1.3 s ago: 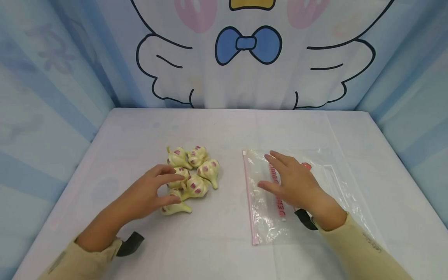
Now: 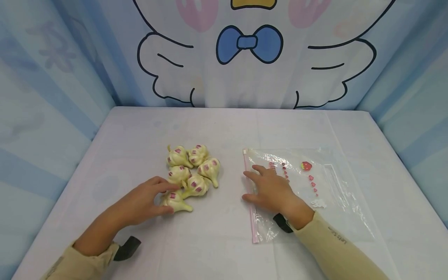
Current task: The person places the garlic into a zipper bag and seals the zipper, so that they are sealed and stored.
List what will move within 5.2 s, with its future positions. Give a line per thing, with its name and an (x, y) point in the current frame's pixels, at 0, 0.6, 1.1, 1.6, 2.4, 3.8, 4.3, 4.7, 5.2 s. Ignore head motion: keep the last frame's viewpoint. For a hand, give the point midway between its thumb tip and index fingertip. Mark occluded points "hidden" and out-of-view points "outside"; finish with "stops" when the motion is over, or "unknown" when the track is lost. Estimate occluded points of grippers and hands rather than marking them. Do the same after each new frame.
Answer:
clear zipper bag with pink seal: (308, 195) (307, 195) (307, 194) (307, 193) (306, 192) (300, 185) (285, 173) (279, 167) (278, 166)
left hand: (180, 198) (183, 195) (197, 192) (222, 191) (246, 182) (255, 181) (250, 177) stops
right hand: (245, 184) (250, 181) (255, 178) (257, 176) (256, 177) (269, 167) (288, 158) (301, 154) (294, 158)

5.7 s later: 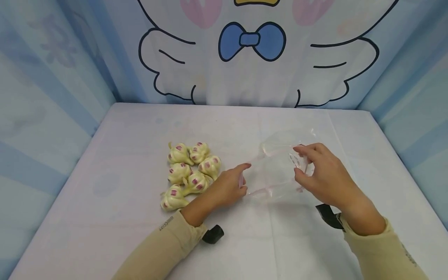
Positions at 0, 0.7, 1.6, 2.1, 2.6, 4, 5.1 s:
garlic bulb with purple spots: (173, 198) (173, 198) (173, 198) (173, 198) (173, 201) (209, 180) (239, 176)
left hand: (249, 175) (246, 177) (189, 186) (179, 192) (179, 198) (214, 182) (244, 176)
right hand: (295, 159) (287, 160) (286, 159) (285, 158) (285, 159) (283, 159) (281, 160)

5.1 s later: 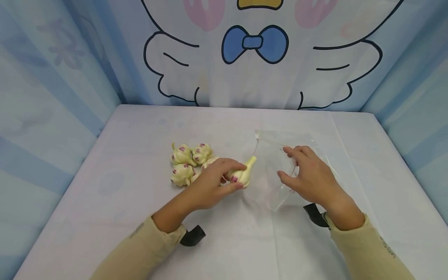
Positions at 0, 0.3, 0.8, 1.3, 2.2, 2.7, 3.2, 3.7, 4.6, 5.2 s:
garlic bulb with purple spots: (241, 177) (253, 178) (260, 180) (262, 181) (268, 179) (273, 176) stops
garlic bulb with purple spots: (200, 183) (200, 183) (200, 183) (200, 183) (200, 183) (200, 183) (200, 183) (201, 183) (202, 184) (211, 190)
left hand: (246, 177) (258, 181) (260, 179) (261, 179) (267, 179) (270, 174) (263, 176) (233, 175) (204, 180) (209, 185)

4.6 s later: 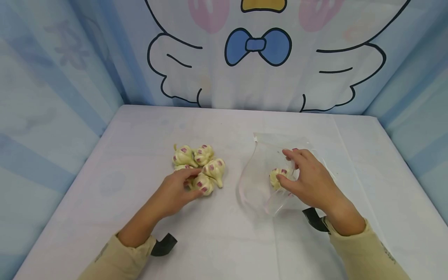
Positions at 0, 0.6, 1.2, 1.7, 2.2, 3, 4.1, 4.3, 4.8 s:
garlic bulb with purple spots: (203, 185) (212, 191) (217, 198) (221, 201) (231, 191) (254, 179) (266, 181) (265, 181) (268, 178)
left hand: (206, 181) (210, 187) (216, 196) (215, 199) (221, 193) (241, 181) (253, 186) (253, 185) (255, 183)

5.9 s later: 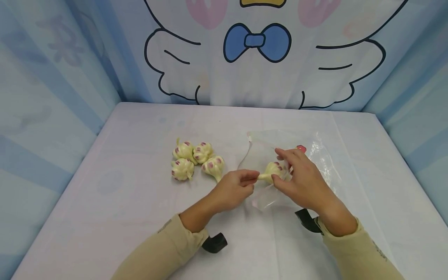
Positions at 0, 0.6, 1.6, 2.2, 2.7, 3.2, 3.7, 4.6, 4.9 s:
left hand: (257, 179) (262, 177) (269, 171) (268, 171) (244, 174) (196, 162) (176, 161) (180, 174) (179, 175)

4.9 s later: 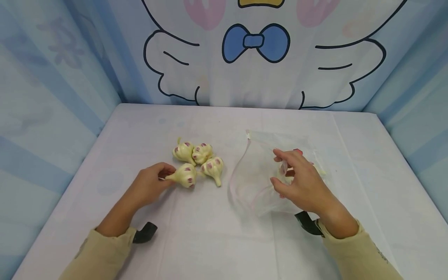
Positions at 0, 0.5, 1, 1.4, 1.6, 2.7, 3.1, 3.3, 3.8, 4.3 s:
garlic bulb with purple spots: (185, 176) (190, 173) (200, 174) (211, 172) (216, 171) (247, 169) (251, 172) (256, 177) (263, 178) (267, 178)
left hand: (177, 176) (178, 172) (187, 172) (197, 172) (203, 174) (236, 176) (242, 177) (246, 178) (255, 176) (258, 179)

